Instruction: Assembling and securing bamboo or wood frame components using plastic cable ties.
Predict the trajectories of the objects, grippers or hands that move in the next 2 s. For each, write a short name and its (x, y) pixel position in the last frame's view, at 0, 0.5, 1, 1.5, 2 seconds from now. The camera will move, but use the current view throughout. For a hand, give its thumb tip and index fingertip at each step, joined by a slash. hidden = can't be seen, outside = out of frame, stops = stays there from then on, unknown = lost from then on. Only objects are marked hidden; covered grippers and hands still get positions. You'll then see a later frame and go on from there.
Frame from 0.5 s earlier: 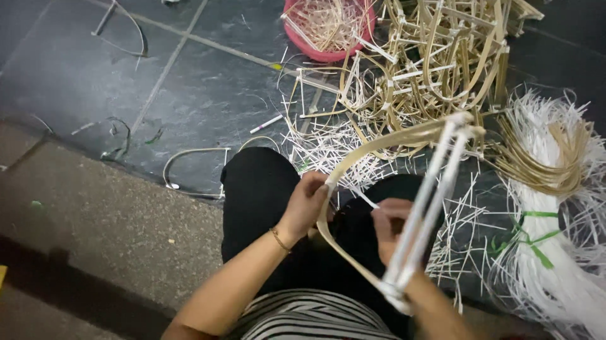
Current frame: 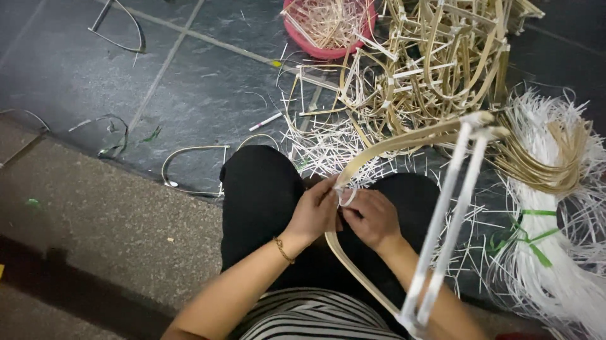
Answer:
curved bamboo frame with white crossbars: (409, 210) (410, 212) (404, 206) (405, 213) (400, 198)
white plastic tie strip: (345, 195) (347, 181) (351, 186) (350, 191) (351, 193)
left hand: (337, 192)/(344, 178) (341, 197)/(347, 184) (340, 193)/(347, 182) (343, 194)/(352, 185) (343, 197)/(354, 189)

